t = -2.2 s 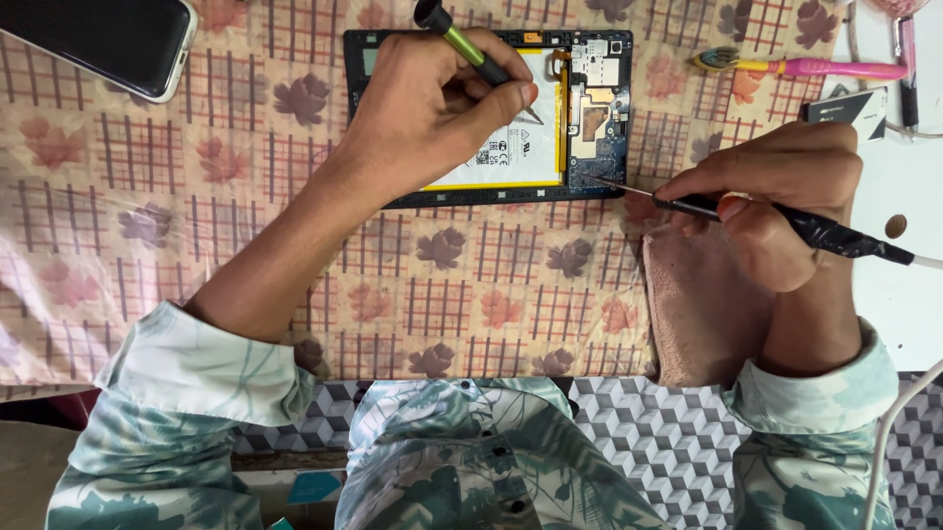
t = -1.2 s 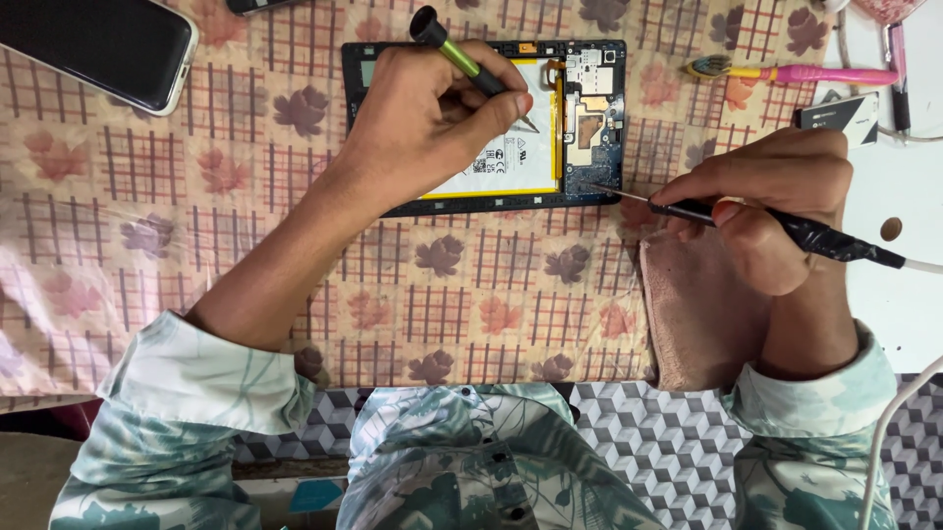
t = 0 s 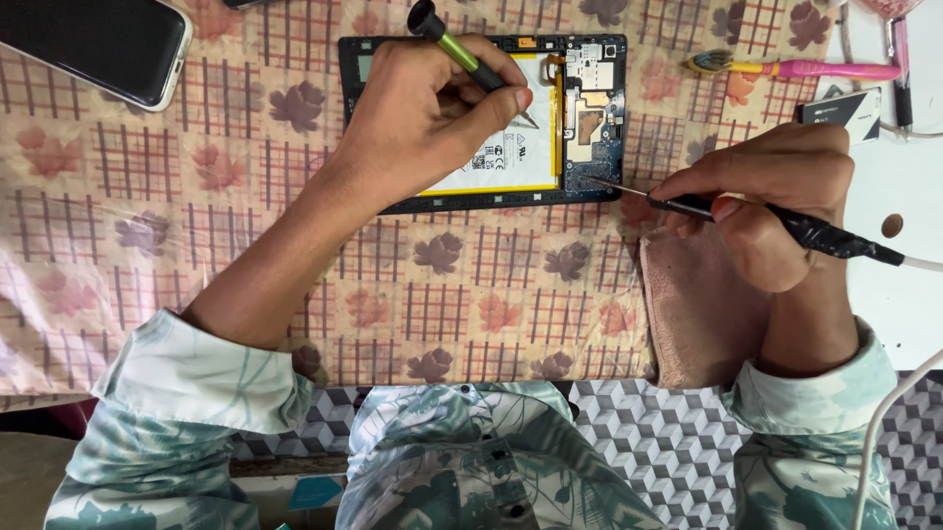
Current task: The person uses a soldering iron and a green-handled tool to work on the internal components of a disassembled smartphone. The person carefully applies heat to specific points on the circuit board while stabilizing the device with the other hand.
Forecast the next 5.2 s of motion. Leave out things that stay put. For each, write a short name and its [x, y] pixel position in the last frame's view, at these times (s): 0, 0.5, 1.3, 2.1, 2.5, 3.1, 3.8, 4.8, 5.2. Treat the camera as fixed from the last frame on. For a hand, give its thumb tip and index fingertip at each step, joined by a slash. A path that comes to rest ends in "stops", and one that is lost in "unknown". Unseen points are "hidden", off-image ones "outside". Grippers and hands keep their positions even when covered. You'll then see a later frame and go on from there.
right hand: [734, 195]/[678, 175] [728, 191]/[674, 175] [727, 189]/[671, 175] [722, 184]/[672, 177] [723, 187]/[671, 177] [716, 184]/[670, 176] [723, 189]/[670, 177] stops

